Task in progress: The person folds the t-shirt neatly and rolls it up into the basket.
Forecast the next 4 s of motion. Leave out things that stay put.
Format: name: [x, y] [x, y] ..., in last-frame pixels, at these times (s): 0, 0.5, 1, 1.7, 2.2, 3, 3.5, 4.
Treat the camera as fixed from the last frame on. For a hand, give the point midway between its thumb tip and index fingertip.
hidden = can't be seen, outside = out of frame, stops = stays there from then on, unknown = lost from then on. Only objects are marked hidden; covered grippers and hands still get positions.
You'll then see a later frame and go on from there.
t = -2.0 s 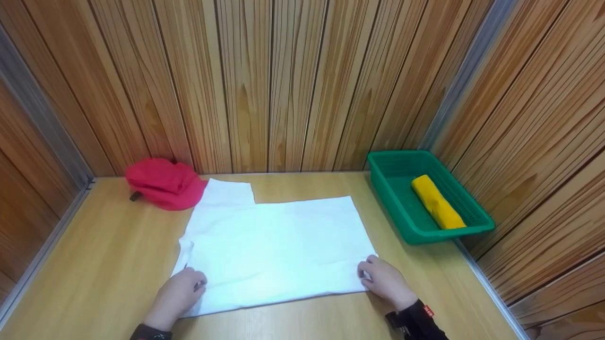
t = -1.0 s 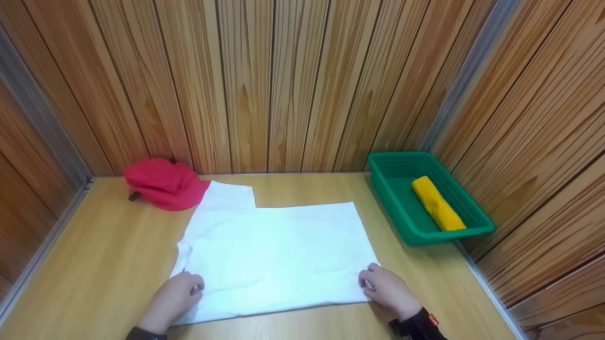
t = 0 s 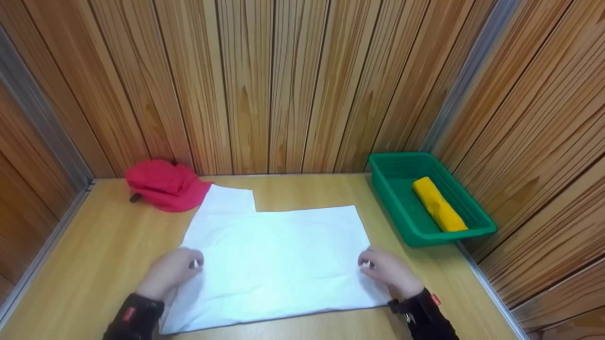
left hand: [207, 271] [205, 221] [209, 221] [205, 227] [210, 226] [227, 258] [221, 239] [199, 223]
right hand: [364, 269] [362, 216] [358, 211] [358, 216] stops

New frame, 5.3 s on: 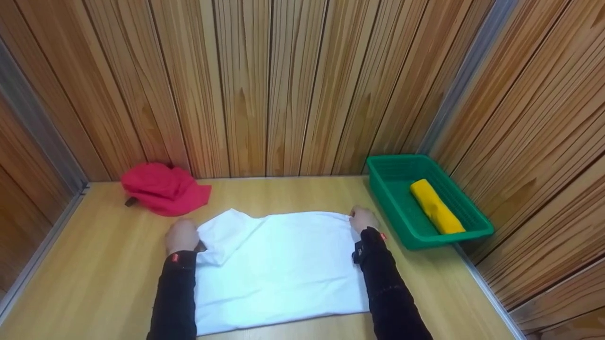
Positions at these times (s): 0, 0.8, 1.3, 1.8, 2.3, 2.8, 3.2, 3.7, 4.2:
white t-shirt: [272, 268] [272, 266] [274, 264] [274, 265] [273, 267] [273, 276] stops
left hand: [198, 235] [199, 203] [200, 187] [208, 191] [207, 216] [189, 232] [191, 253] [187, 274] [192, 296]
right hand: [356, 219] [358, 205] [361, 203] [361, 205] [366, 214] [371, 222] [373, 234] [373, 250] [373, 258]

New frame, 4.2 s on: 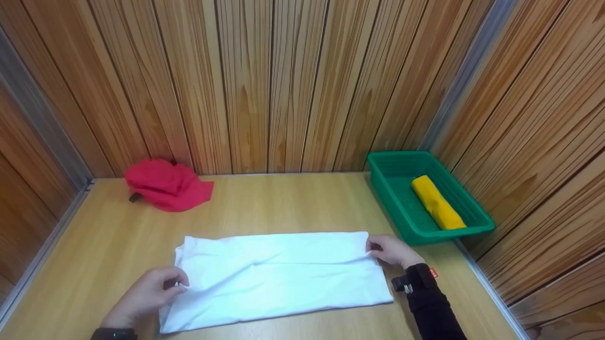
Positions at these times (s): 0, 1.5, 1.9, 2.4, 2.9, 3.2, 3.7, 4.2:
left hand: [195, 289] [206, 297] [221, 271] [225, 277] [234, 277] [251, 297] [252, 299] [254, 306]
right hand: [373, 254] [371, 258] [370, 258] [370, 258] [370, 257] [370, 258] [369, 257] [351, 257]

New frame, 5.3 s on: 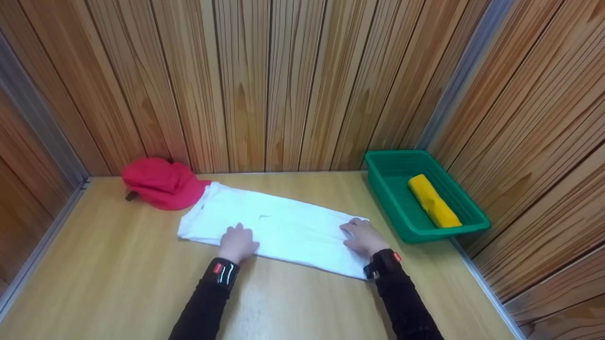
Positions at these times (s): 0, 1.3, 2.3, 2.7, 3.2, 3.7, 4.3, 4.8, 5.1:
left hand: [258, 243] [257, 229] [268, 240] [292, 262] [292, 263] [281, 246] [277, 231] stops
right hand: [346, 235] [341, 248] [323, 228] [311, 213] [316, 217] [324, 226] [316, 244] [311, 246] [310, 243]

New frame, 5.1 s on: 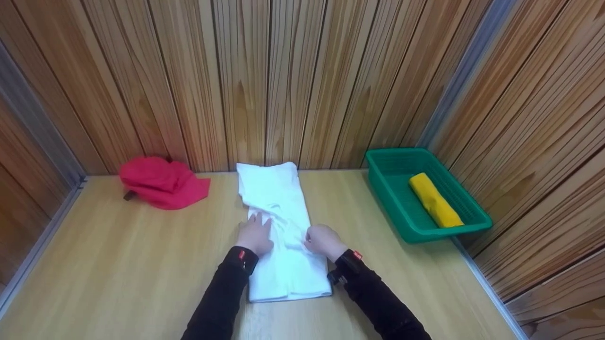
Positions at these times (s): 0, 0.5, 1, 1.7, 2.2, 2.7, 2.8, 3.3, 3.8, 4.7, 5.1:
left hand: [274, 230] [264, 234] [259, 228] [257, 231] [258, 267] [242, 296] [241, 297] [243, 288] [241, 304] [247, 268] [247, 247]
right hand: [311, 242] [303, 233] [302, 225] [305, 221] [308, 252] [315, 284] [315, 287] [313, 283] [318, 296] [317, 261] [314, 245]

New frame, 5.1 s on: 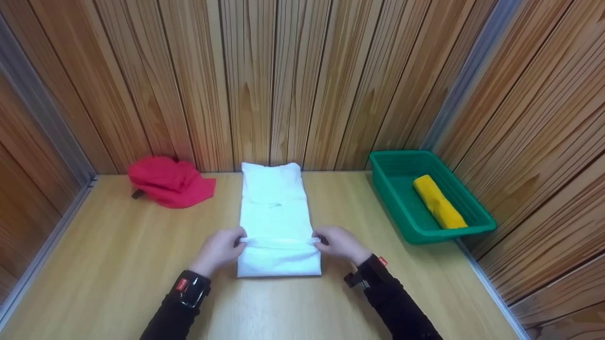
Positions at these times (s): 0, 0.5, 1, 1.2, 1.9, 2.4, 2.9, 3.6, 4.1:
white t-shirt: [276, 222] [275, 220] [276, 221] [276, 220] [276, 220] [276, 220] [276, 221] [278, 235] [278, 235]
left hand: [251, 245] [250, 240] [249, 242] [247, 242] [253, 272] [250, 272] [249, 272] [252, 295] [253, 293]
right hand: [317, 245] [314, 236] [313, 238] [313, 235] [307, 265] [308, 266] [310, 266] [318, 286] [316, 284]

